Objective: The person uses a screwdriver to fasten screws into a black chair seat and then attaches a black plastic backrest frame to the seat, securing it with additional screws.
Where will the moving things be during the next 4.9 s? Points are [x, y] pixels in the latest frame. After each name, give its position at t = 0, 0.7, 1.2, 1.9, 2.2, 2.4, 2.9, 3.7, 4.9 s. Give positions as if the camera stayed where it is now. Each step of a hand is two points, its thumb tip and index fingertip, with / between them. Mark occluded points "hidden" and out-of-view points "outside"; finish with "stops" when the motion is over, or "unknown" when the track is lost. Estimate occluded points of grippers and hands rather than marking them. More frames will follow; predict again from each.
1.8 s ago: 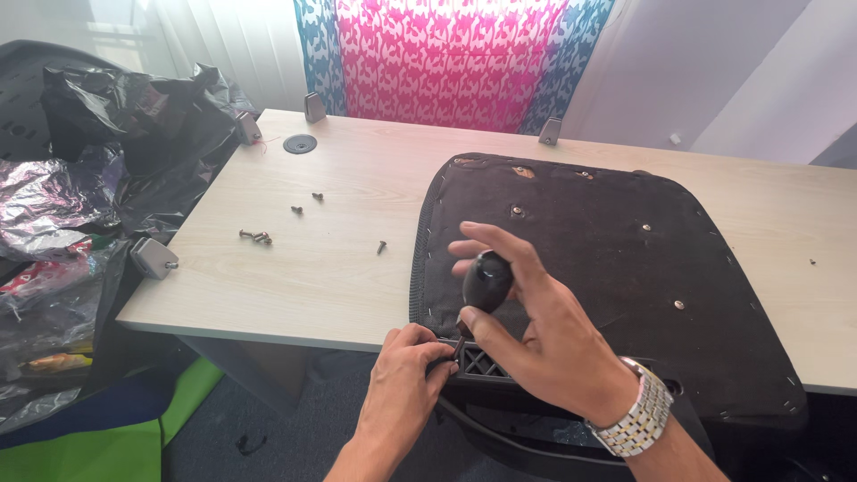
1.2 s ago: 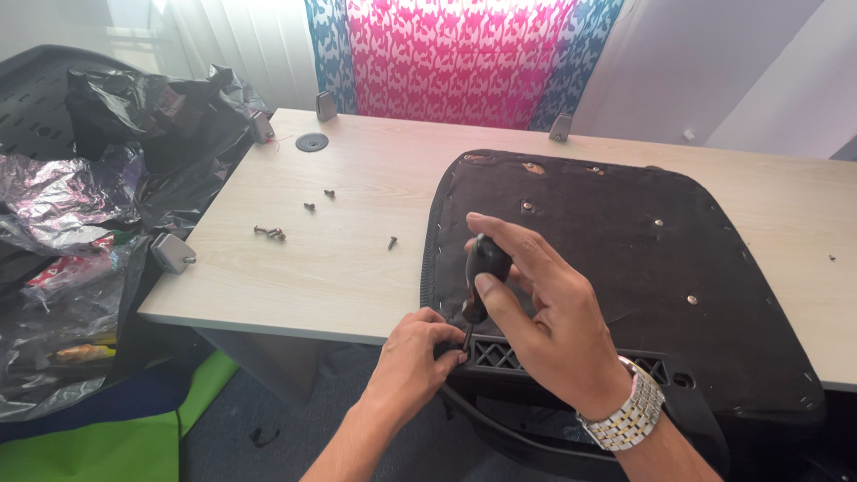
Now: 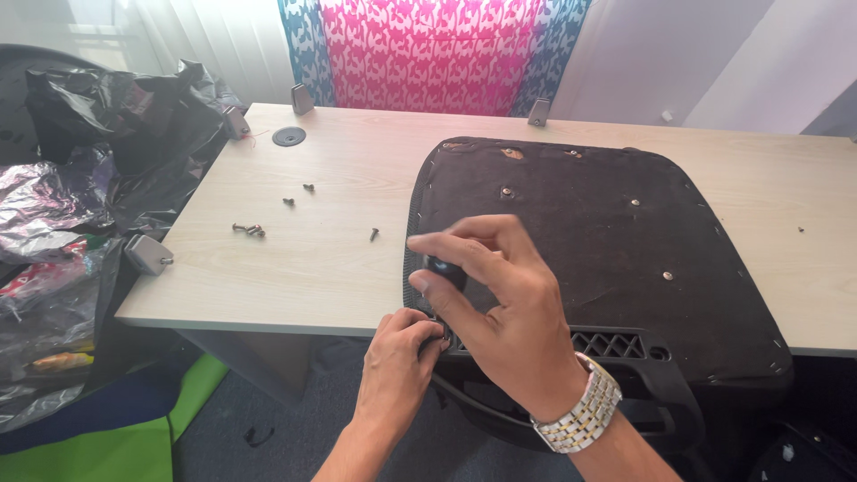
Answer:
black-handled screwdriver: [445, 273] [457, 271] [458, 270] [456, 276] [446, 275] [436, 278] [453, 277] [475, 275] [462, 272]
black plastic lattice frame: [549, 359] [538, 353] [531, 352] [540, 356] [539, 355] [540, 358] [545, 357] [543, 364] [546, 371]
left hand: [445, 343]/[441, 333] [444, 350]/[436, 324] [442, 345]/[436, 329] [445, 337]/[437, 331] [445, 337]/[436, 330] [449, 345]/[438, 322] [453, 351]/[441, 306] [451, 358]/[442, 314] [454, 371]/[439, 316]
right hand: [427, 279]/[420, 237] [429, 281]/[433, 234] [458, 261]/[459, 215] [440, 266]/[444, 211] [422, 286]/[425, 232] [415, 291]/[415, 235] [444, 282]/[446, 225] [453, 268]/[456, 221] [447, 280]/[444, 219]

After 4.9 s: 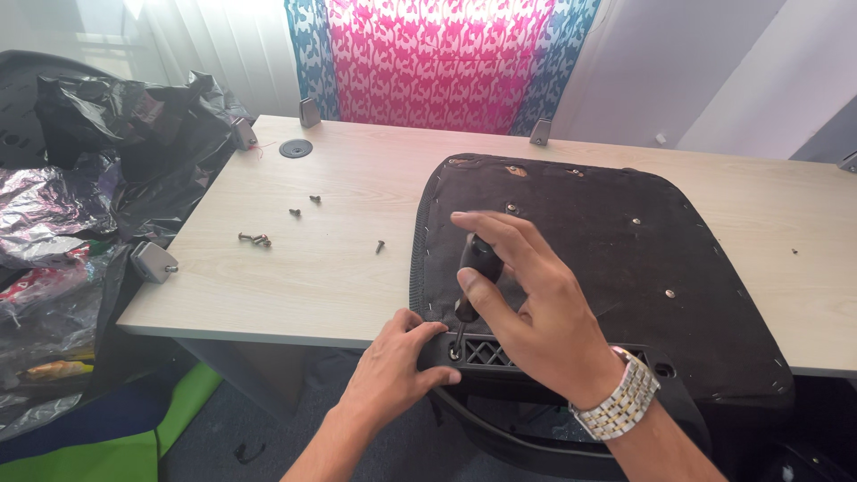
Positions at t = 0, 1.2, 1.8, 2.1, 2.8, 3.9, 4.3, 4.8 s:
black-handled screwdriver: [474, 276] [461, 282] [480, 285] [481, 316] [462, 280] [472, 311] [656, 364] [728, 469]
black chair seat: [597, 276] [597, 276] [597, 276] [597, 276] [597, 276] [597, 276] [597, 276] [579, 265]
left hand: [460, 378]/[445, 323] [458, 393]/[447, 324] [505, 306]/[481, 297] [492, 362]/[465, 296] [449, 377]/[437, 313] [442, 389]/[435, 321] [443, 385]/[434, 320] [446, 387]/[429, 329]
right hand: [459, 283]/[458, 224] [419, 202]/[437, 258] [465, 217]/[445, 251] [453, 259]/[513, 298] [434, 208]/[466, 257] [499, 213]/[479, 259] [731, 260]/[720, 284] [705, 389]/[712, 417]

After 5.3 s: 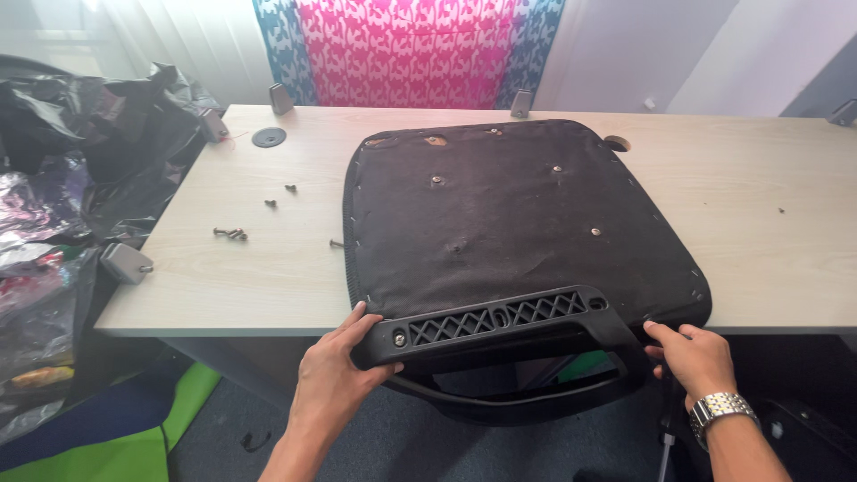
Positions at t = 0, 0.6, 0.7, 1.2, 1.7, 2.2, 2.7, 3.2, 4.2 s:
black-handled screwdriver: [671, 408] [668, 411] [649, 392] [574, 349] [569, 340] [633, 346] [632, 300] [625, 300] [621, 301]
black chair seat: [516, 234] [513, 226] [504, 222] stops
black plastic lattice frame: [503, 337] [491, 323] [491, 323] [491, 323] [491, 323] [491, 323] [517, 304] [520, 304] [508, 306]
metal screw: [336, 244] [336, 244] [336, 244] [335, 267] [402, 274] [499, 285] [585, 260] [600, 264] [572, 248]
left hand: [403, 370]/[380, 317] [367, 318]/[360, 291] [334, 290]/[333, 270] [334, 269]/[333, 265] [403, 267]/[398, 270] [497, 290]/[496, 283] [581, 268]/[578, 259] [591, 276]/[590, 266] [565, 260]/[557, 251]
right hand: [650, 328]/[681, 332] [656, 315]/[661, 319] [620, 290]/[620, 291] [544, 265]/[540, 271] [556, 263]/[546, 267] [620, 267]/[611, 267] [595, 320]/[589, 272] [591, 330]/[585, 271] [583, 329]/[582, 274]

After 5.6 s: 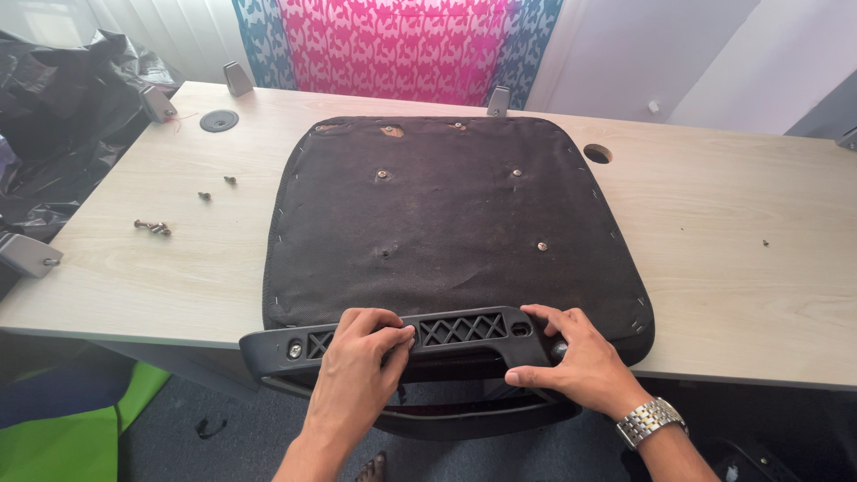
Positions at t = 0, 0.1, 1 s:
black-handled screwdriver: [558, 349] [558, 350] [617, 335]
left hand: [410, 341]/[409, 330] [407, 341]/[407, 336] [399, 348]/[403, 314]
right hand: [505, 378]/[528, 315] [505, 377]/[528, 315] [558, 252]/[561, 266]

